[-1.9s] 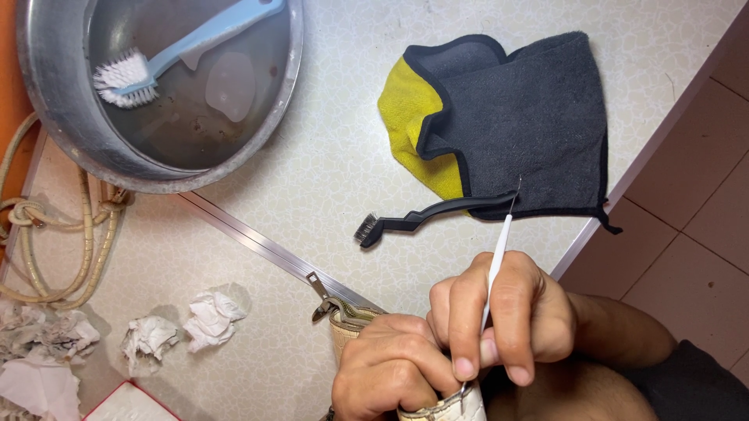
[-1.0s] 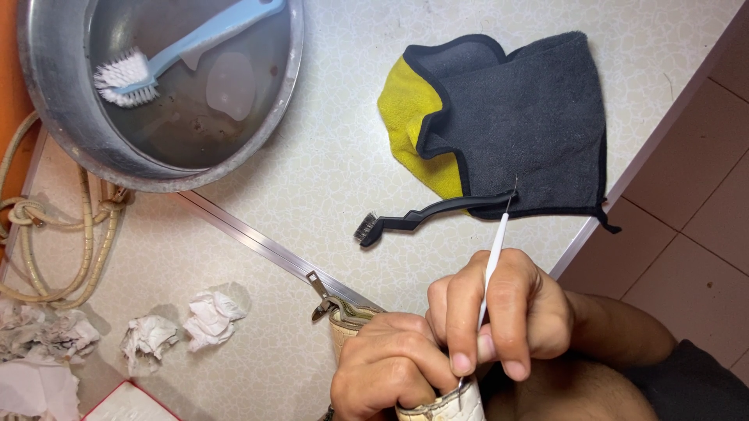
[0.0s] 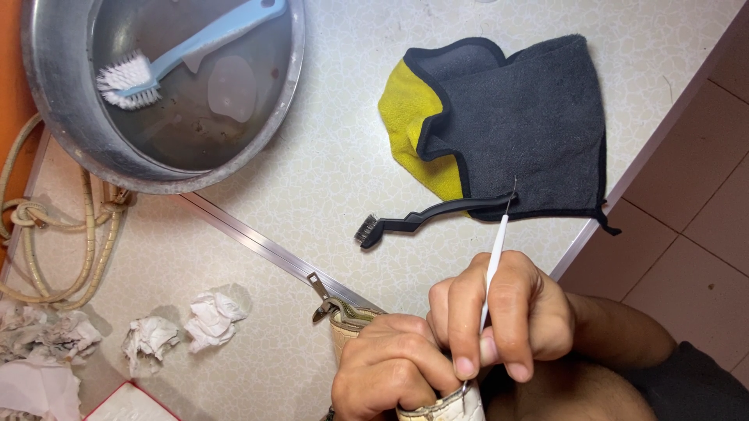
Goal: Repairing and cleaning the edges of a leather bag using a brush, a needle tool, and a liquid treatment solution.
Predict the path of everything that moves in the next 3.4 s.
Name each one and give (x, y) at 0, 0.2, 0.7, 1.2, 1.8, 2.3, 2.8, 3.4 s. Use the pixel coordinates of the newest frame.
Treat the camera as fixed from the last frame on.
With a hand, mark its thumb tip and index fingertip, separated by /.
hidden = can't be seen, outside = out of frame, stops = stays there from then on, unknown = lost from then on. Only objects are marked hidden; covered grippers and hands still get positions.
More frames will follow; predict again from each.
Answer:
white-handled needle tool: (491, 271) (491, 271) (491, 272) (490, 273) (493, 272) (492, 272) (495, 274) (502, 322)
cream leather bag with zipper: (446, 409) (446, 410) (445, 409) (444, 410) (447, 410) (446, 410) (449, 415) outside
left hand: (439, 384)/(433, 416) (437, 387)/(432, 414) (438, 387)/(430, 414) (433, 392)/(429, 416) (435, 389)/(429, 414) (436, 390)/(430, 415) (439, 396)/(428, 419) (422, 411)/outside
right hand: (483, 359)/(523, 380) (483, 359)/(522, 378) (482, 358)/(522, 380) (481, 359)/(521, 380) (482, 358)/(523, 382) (482, 360)/(523, 382) (486, 360)/(523, 381) (477, 415)/outside

